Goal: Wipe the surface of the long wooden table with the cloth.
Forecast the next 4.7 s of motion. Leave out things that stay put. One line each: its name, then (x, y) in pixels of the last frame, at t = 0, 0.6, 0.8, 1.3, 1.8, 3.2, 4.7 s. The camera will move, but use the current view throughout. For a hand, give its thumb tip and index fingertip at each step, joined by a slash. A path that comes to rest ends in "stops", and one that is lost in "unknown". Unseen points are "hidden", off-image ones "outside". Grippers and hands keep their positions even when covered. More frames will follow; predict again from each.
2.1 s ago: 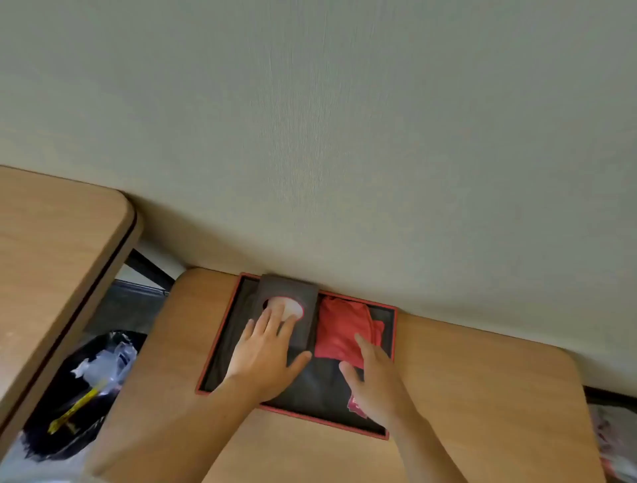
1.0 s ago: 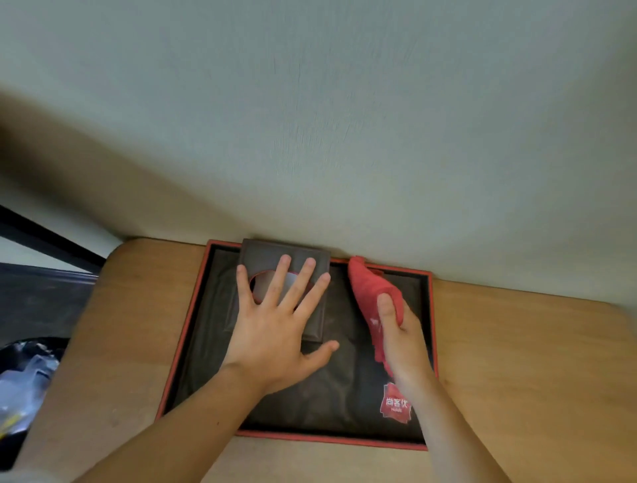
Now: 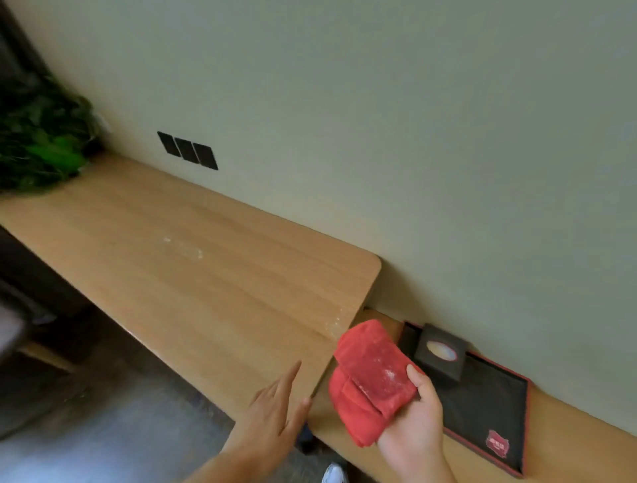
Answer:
red cloth: (370, 381) (205, 333) (170, 319) (212, 258) (235, 228) (168, 224) (195, 241)
left hand: (308, 397)/(300, 355) (113, 362)/(127, 341) (88, 323)/(105, 314) (115, 265)/(118, 261) (130, 243)/(128, 236) (127, 240)/(126, 231) (120, 237)/(124, 229)
right hand: (405, 363)/(383, 347) (219, 312)/(210, 306) (187, 296)/(177, 294) (221, 239)/(216, 243) (216, 231)/(238, 236) (152, 236)/(156, 221) (180, 247)/(190, 233)

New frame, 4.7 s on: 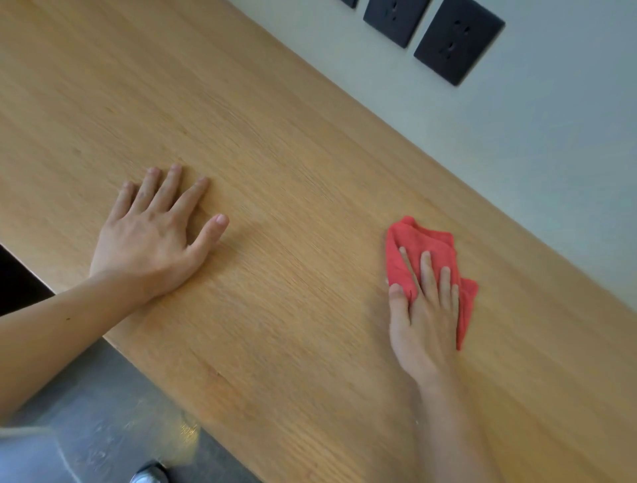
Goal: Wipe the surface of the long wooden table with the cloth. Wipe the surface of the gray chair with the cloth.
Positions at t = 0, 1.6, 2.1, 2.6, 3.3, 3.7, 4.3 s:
red cloth: (428, 274) hidden (456, 402) (389, 319) (250, 167) (203, 196) hidden
left hand: (222, 214)/(202, 174) (221, 216)/(195, 175) (223, 219)/(206, 179) (222, 219)/(207, 176) (190, 201)/(187, 169) (172, 223)/(169, 188) unknown

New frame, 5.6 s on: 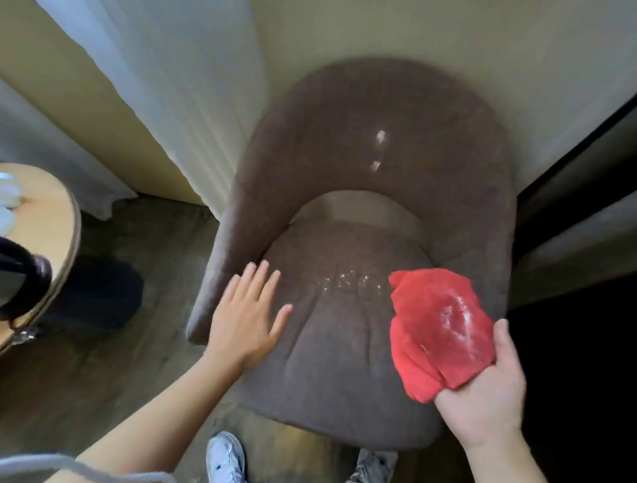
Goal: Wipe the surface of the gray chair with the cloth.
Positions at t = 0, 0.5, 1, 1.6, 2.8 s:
red cloth: hidden hidden hidden (336, 277) (362, 269)

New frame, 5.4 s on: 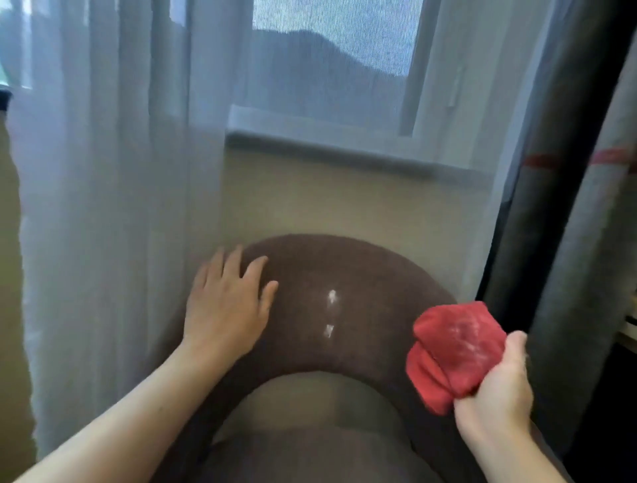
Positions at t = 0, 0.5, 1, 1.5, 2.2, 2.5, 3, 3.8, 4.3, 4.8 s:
red cloth: (456, 353) (410, 266) (352, 297) (354, 343) (407, 270) (362, 297) (351, 331) (412, 288) (347, 320) (319, 355)
left hand: (272, 283)/(262, 259) (255, 296)/(241, 259) (255, 294)/(242, 252) (251, 302)/(241, 262) (248, 306)/(238, 265) (248, 302)/(239, 262) (250, 295)/(235, 253) (249, 304)/(234, 261) stops
right hand: (520, 347)/(478, 336) (394, 270)/(392, 264) (314, 305)/(328, 283) (317, 357)/(328, 339) (385, 259)/(384, 254) (324, 297)/(344, 278) (314, 341)/(328, 318) (394, 286)/(393, 277) (312, 319)/(325, 297) (351, 331)/(325, 328)

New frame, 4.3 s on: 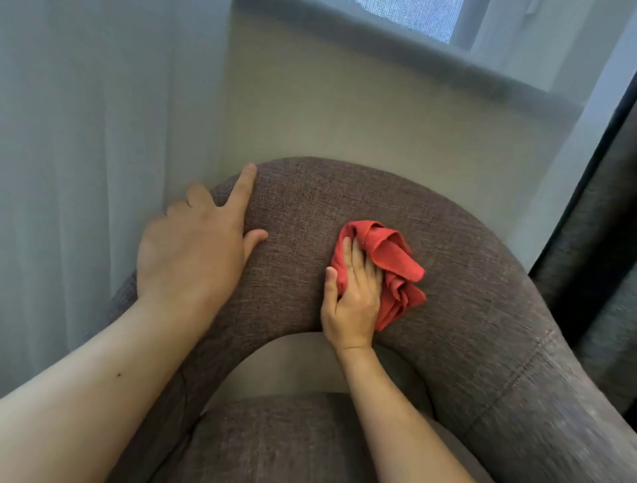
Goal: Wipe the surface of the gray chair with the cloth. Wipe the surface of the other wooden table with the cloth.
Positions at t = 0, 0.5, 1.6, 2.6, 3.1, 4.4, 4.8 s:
red cloth: (379, 269) (345, 309) (343, 293) outside hidden hidden hidden
left hand: (262, 228)/(242, 165) (260, 234)/(242, 171) (259, 238)/(244, 175) outside unknown
right hand: (335, 264)/(351, 240) (389, 282)/(356, 276) (323, 297)/(316, 287) outside unknown

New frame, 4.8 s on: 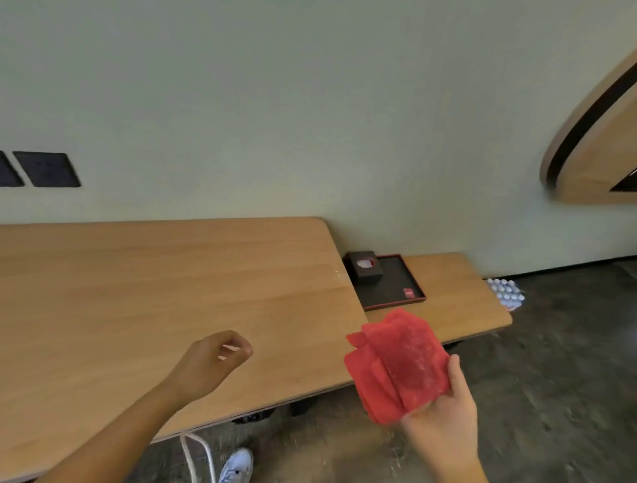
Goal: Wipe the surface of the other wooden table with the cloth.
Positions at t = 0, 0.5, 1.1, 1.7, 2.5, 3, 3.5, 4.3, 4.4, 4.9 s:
red cloth: (398, 365) (404, 300) (346, 249) (332, 262) (342, 306) (353, 318) (353, 326) (336, 267) (333, 261) (334, 288)
left hand: (250, 351)/(251, 356) (302, 292)/(291, 271) (307, 291)/(298, 269) (306, 291)/(297, 270) (307, 286)/(298, 268) stops
right hand: (444, 352)/(402, 342) (438, 295)/(418, 289) (335, 265)/(340, 254) (318, 258)/(324, 242) (319, 311)/(323, 287) (356, 308)/(349, 304) (332, 327)/(330, 313) (319, 261)/(319, 250) (317, 255)/(317, 245) (316, 287)/(313, 276)

